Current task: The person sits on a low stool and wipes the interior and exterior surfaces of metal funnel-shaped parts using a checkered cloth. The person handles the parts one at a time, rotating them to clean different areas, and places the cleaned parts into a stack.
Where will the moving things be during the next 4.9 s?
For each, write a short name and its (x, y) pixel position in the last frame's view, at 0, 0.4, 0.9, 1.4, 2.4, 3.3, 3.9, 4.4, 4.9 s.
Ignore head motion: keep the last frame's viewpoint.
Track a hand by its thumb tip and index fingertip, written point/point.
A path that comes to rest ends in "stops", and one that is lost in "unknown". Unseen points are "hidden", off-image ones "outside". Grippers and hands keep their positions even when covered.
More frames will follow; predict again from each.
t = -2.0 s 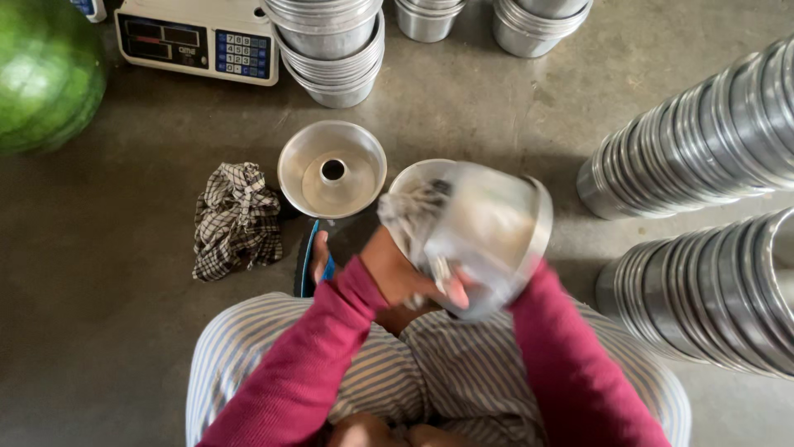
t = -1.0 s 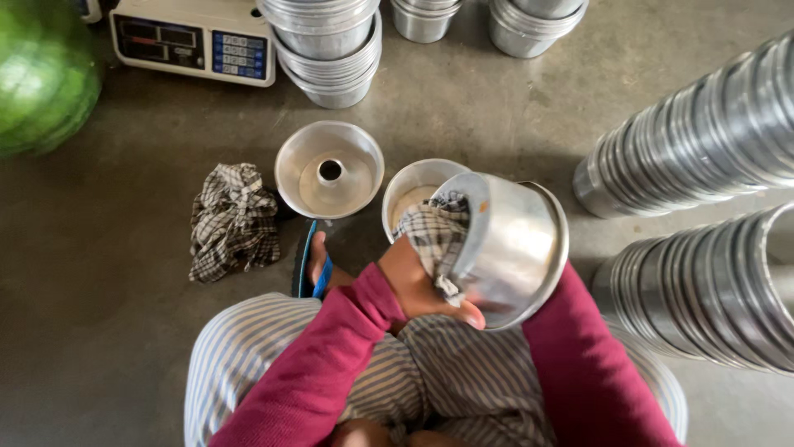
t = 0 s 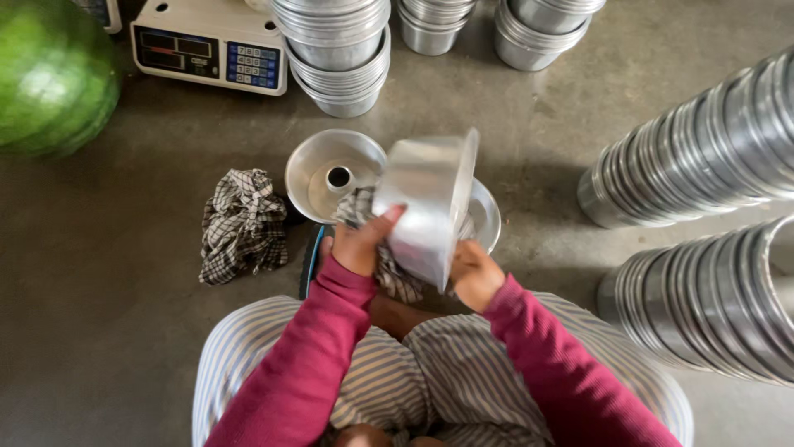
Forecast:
aluminium tube cake pan: (428, 209) (464, 221) outside hidden hidden hidden hidden hidden (791, 283)
aluminium tube cake pan: (478, 217) (478, 217) (478, 217) (478, 217) (426, 200) (434, 194) (438, 202) (450, 199) (456, 215)
light checkered cloth: (375, 242) (392, 249) (438, 262) (334, 212) (358, 203) (367, 204) (372, 209) (374, 205) (389, 237)
dark checkered cloth: (464, 233) (452, 268) outside (649, 252) (477, 234) (475, 271) (482, 253) (496, 260) (499, 270)
left hand: (400, 214)/(399, 188) (405, 204)/(413, 192) (408, 212)/(421, 204) (346, 182)/(340, 168) (378, 214)/(363, 215) (394, 213)/(378, 211) (394, 215)/(379, 217) (394, 204)/(383, 197) (408, 221)/(395, 214)
right hand: (436, 258)/(429, 244) (427, 312)/(429, 239) (766, 266)/outside unknown

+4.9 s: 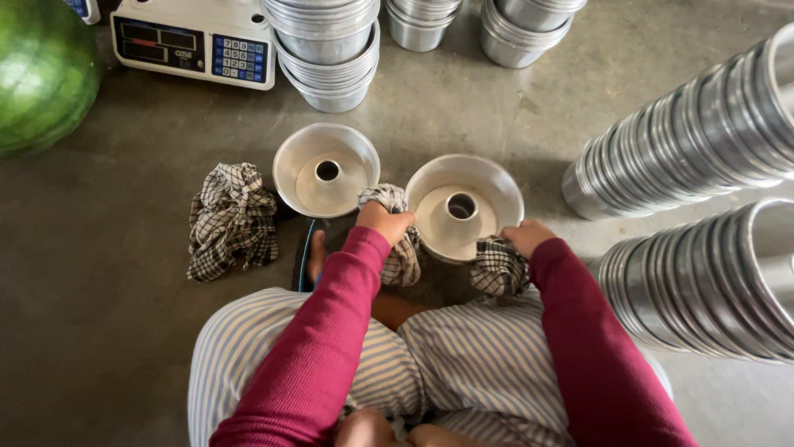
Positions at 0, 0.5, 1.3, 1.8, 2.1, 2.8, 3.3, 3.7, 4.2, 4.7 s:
aluminium tube cake pan: (463, 207) (470, 188) (456, 194) (455, 188) (457, 163) (469, 155) (505, 135) (461, 169) (464, 190) (494, 239)
light checkered cloth: (393, 230) (381, 222) (371, 208) (374, 209) (379, 196) (341, 153) (369, 175) (384, 202) (397, 213) (430, 246)
dark checkered cloth: (499, 266) (500, 255) (492, 257) (491, 238) (485, 222) (488, 226) (511, 237) (495, 268) (590, 169) hidden
left hand: (413, 213)/(400, 207) (393, 188)/(378, 192) (379, 192)/(375, 194) (369, 182)/(374, 186) (354, 166)/(366, 164) (305, 160)/(319, 121) (353, 175)/(365, 162) (385, 195)/(398, 185) (397, 200)/(409, 189) (445, 269)/(449, 223)
right hand: (503, 238)/(501, 236) (517, 214)/(525, 208) (507, 225)/(514, 216) (499, 216)/(505, 212) (499, 201)/(507, 193) (512, 192)/(521, 189) (534, 197)/(523, 195) (493, 220)/(487, 227) (597, 187)/(581, 174) (467, 216)/(466, 182)

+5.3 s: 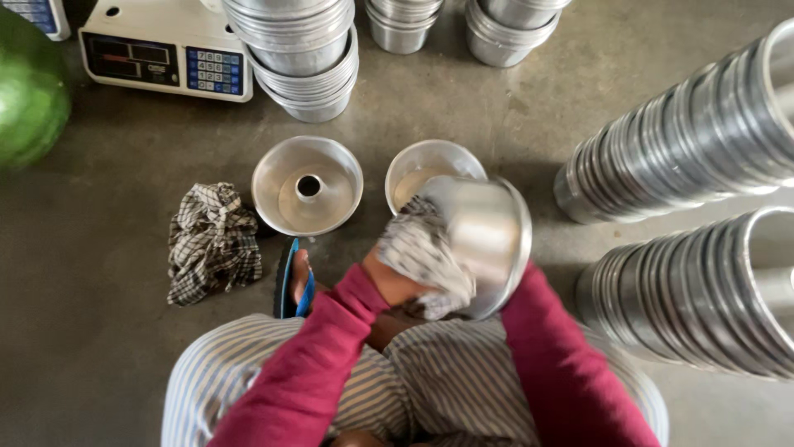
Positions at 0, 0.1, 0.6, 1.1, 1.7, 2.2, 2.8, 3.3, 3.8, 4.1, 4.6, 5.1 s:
aluminium tube cake pan: (474, 246) (440, 236) (444, 237) (448, 237) (449, 246) (445, 242) (485, 260) (482, 259) (488, 257) (455, 251) (441, 220) (470, 223)
light checkered cloth: (424, 255) (403, 259) (398, 263) (408, 256) (405, 259) (402, 257) (431, 266) (428, 266) (429, 255) (410, 261) (370, 248) (412, 251)
dark checkered cloth: hidden hidden (491, 192) (492, 180) (507, 187) (499, 191) hidden hidden hidden hidden (476, 207) (511, 253)
left hand: (430, 263)/(439, 236) (414, 235)/(423, 218) (406, 216)/(423, 212) (429, 239)/(432, 220) (433, 253)/(430, 225) (430, 258)/(427, 225) (457, 298)/(450, 271) (452, 298)/(454, 261) (451, 303)/(456, 264) (439, 262)/(444, 240) (367, 210)/(383, 188) (432, 242)/(442, 219)
right hand: (447, 229)/(446, 193) (434, 245)/(431, 209) (429, 257)/(426, 222) (435, 253)/(435, 218) (436, 249)/(437, 214) (429, 241)/(433, 207) (454, 221)/(456, 191) (454, 221)/(458, 186) (454, 221)/(458, 188) (440, 234)/(440, 208) (490, 226)/(477, 198) (461, 284)/(466, 221)

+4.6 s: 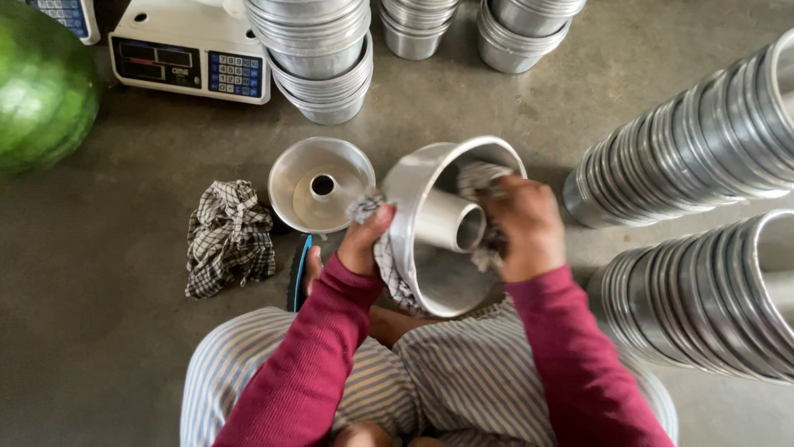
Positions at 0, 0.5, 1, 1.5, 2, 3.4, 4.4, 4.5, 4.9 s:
aluminium tube cake pan: (452, 223) (481, 226) outside (790, 282) stops
aluminium tube cake pan: (450, 181) (450, 181) (450, 181) (450, 181) (456, 192) (322, 170) (503, 134) (502, 141) (435, 189)
light checkered cloth: (382, 248) (423, 252) (476, 280) (283, 190) (252, 169) (203, 181) (302, 169) (323, 195) (349, 210)
dark checkered cloth: (486, 211) (519, 253) (793, 325) (678, 204) (510, 240) (392, 195) (523, 245) (522, 250) (474, 292)
left hand: (380, 212)/(396, 191) (442, 243)/(453, 222) (428, 209)/(463, 216) (184, 151)/(263, 121) (171, 145)/(231, 118) (106, 173)/(156, 156) (276, 176)/(311, 153) (296, 177)/(329, 159) (377, 218)/(373, 193)
right hand: (500, 230)/(488, 202) (471, 282)/(477, 222) (707, 293)/(775, 283) (643, 183)/(674, 180) (498, 214)/(507, 214) (378, 205)/(381, 199) (536, 246)/(541, 210) (535, 250)/(541, 215) (482, 253)/(474, 244)

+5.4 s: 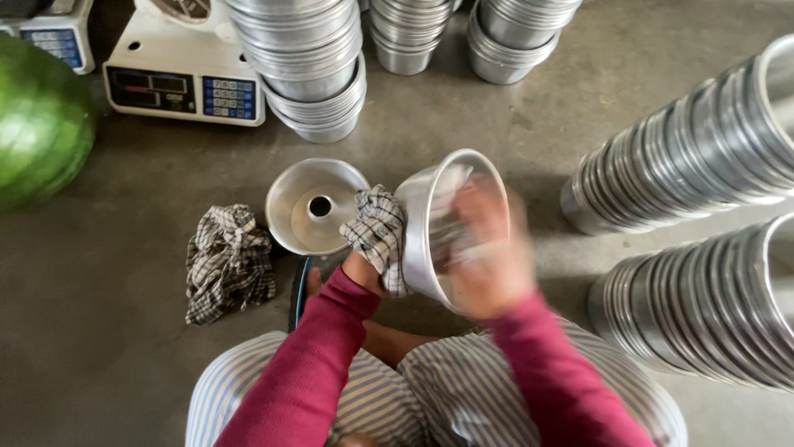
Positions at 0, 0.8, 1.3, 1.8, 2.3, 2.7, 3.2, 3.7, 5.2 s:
aluminium tube cake pan: (449, 230) (431, 260) (431, 261) (441, 261) (448, 271) (433, 260) (443, 256) (432, 262) (435, 256)
light checkered cloth: (377, 233) (392, 245) (397, 252) (410, 256) (411, 260) (378, 255) (391, 260) (382, 271) (392, 288)
left hand: (402, 229)/(405, 212) (410, 259)/(419, 237) (416, 265)/(422, 240) (417, 277)/(425, 256) (421, 268)/(431, 254) (412, 254)/(426, 243) (423, 252)/(432, 239) (422, 279)/(425, 260) (435, 284)/(441, 256)
right hand: (475, 253)/(482, 193) (422, 280)/(416, 244) (421, 270)/(418, 236) (429, 261)/(429, 230) (430, 265)/(431, 237) (421, 276)/(421, 249) (431, 273)/(435, 244) (429, 272)/(427, 253) (432, 262)/(420, 240)

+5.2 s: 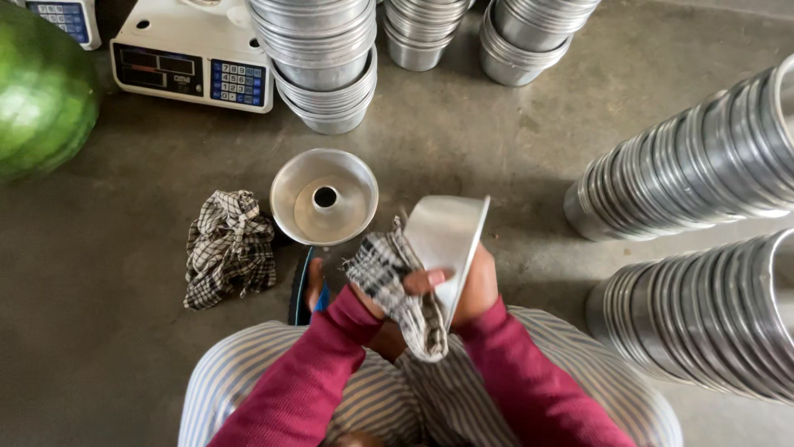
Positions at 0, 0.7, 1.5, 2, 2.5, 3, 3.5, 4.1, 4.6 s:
aluminium tube cake pan: (443, 255) (409, 236) (462, 254) outside outside outside outside hidden hidden
light checkered cloth: (397, 286) (339, 276) (363, 277) (527, 313) (551, 280) (516, 258) (595, 284) (400, 241) (222, 123)
dark checkered cloth: hidden (414, 278) (460, 312) outside (598, 289) (544, 265) (628, 302) (425, 250) (280, 155)
tall stack of nested metal pans: (697, 317) (697, 317) (697, 317) (697, 317) (697, 317) (724, 276) outside hidden hidden
left hand: (441, 284)/(448, 255) (371, 252)/(383, 204) (378, 218)/(422, 224) (516, 250)/(572, 292) (583, 257)/(598, 261) (533, 227)/(540, 218) (626, 256)/(633, 254) (411, 201)/(428, 178) (209, 75)/(232, 61)
right hand: (438, 261)/(426, 238) (413, 265)/(410, 242) (465, 355)/(451, 316) (785, 336)/outside (709, 355)/(735, 289) (553, 234)/(556, 228) (645, 273)/(644, 265) (597, 280)/(595, 275) (532, 166)/(534, 181)

